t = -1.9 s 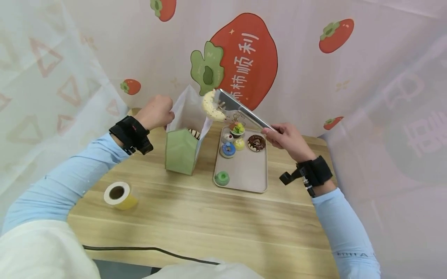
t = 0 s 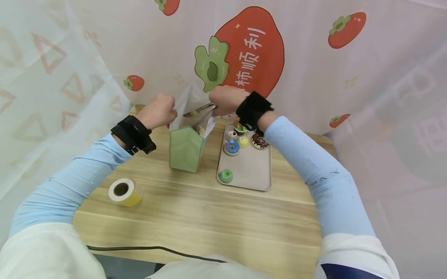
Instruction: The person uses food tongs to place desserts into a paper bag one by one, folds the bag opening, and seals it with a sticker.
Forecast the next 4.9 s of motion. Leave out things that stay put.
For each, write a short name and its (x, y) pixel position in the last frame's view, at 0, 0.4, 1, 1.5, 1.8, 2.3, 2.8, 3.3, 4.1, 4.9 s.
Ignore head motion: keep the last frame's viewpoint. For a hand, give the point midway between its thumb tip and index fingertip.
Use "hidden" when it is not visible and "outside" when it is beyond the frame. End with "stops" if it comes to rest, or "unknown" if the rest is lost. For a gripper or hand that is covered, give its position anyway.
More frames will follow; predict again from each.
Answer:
metal food tongs: (203, 111) (229, 111) (252, 178) (248, 182) (248, 180) (253, 176) (262, 164) (265, 135) (213, 113) (200, 113)
small green dessert: (226, 176) (226, 176) (226, 176) (226, 176) (228, 173) (228, 168) (233, 153) (232, 120) (196, 115) (190, 122)
right hand: (212, 113) (244, 120) (260, 189) (255, 195) (256, 194) (261, 192) (270, 183) (273, 158) (221, 119) (207, 112)

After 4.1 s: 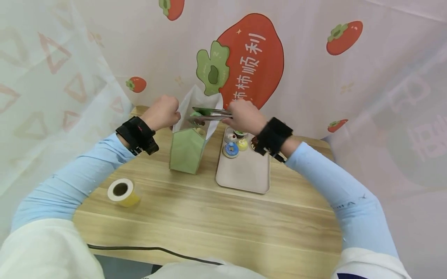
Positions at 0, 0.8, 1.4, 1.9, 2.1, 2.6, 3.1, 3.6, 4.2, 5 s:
metal food tongs: (214, 115) (201, 114) (238, 108) (258, 146) (253, 150) (247, 149) (252, 158) (250, 155) (253, 153) (260, 121)
small green dessert: (198, 116) (191, 124) stops
blue frosted donut: (231, 150) (231, 150) (231, 150) (231, 150) (231, 150) (231, 150) (231, 150) (232, 151) (235, 147) (233, 111)
right hand: (222, 121) (208, 114) (248, 122) (265, 161) (261, 162) (253, 161) (258, 169) (256, 168) (260, 169) (270, 142)

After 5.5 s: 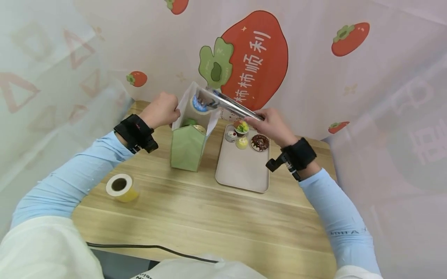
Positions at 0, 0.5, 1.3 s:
metal food tongs: (234, 106) (209, 110) (208, 108)
blue frosted donut: (201, 103) (197, 117) (203, 117)
right hand: (243, 122) (219, 114) (219, 109)

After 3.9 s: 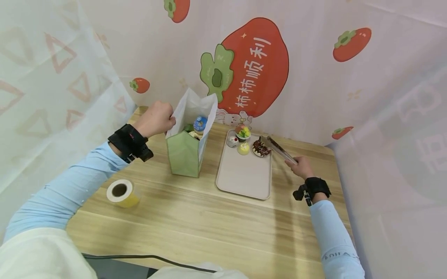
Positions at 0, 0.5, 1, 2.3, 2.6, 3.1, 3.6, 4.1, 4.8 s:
metal food tongs: (279, 150) (280, 152) (287, 139) (205, 128) (198, 132) (201, 128) (235, 113) (265, 147) (257, 155)
chocolate frosted donut: (261, 147) (262, 149) (264, 133) (198, 128) (196, 135) (201, 128) stops
right hand: (285, 164) (287, 165) (294, 156) (213, 132) (205, 132) (209, 131) (247, 124) (275, 162) (265, 168)

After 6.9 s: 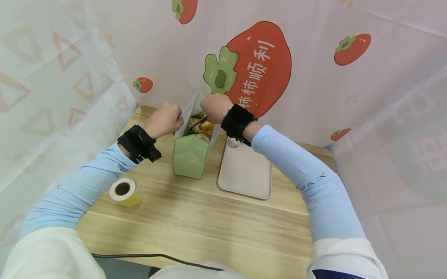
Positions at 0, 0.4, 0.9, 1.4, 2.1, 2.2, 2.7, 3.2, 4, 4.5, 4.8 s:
metal food tongs: (200, 120) (195, 122) (224, 108) (264, 130) (262, 143) (262, 143) (263, 141) (267, 144) (264, 145) (273, 145) (274, 132)
colorful fruit-topped cupcake: (245, 134) (245, 134) (245, 134) (245, 134) (245, 134) (245, 134) (245, 134) (246, 135) (246, 137) (253, 131) (254, 116)
right hand: (207, 113) (202, 115) (233, 116) (272, 142) (271, 153) (270, 152) (271, 147) (276, 152) (272, 151) (278, 154) (285, 151)

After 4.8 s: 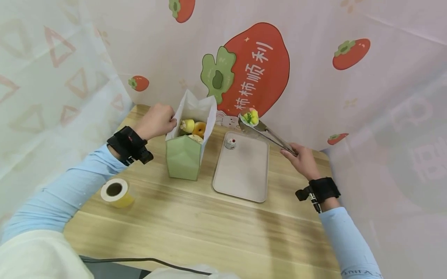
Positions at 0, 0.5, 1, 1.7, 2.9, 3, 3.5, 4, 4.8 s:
metal food tongs: (270, 135) (243, 122) (222, 124) (211, 125) (262, 123) (263, 133) (250, 150) (248, 149) (249, 118)
colorful fruit-topped cupcake: (250, 118) (210, 105) (189, 124) (189, 130) stops
small white cake with cherry: (230, 143) (230, 143) (230, 143) (230, 143) (230, 143) (230, 143) (230, 143) (232, 144) (216, 103)
right hand: (281, 154) (257, 136) (234, 126) (220, 128) (273, 138) (273, 145) (259, 161) (255, 159) (262, 135)

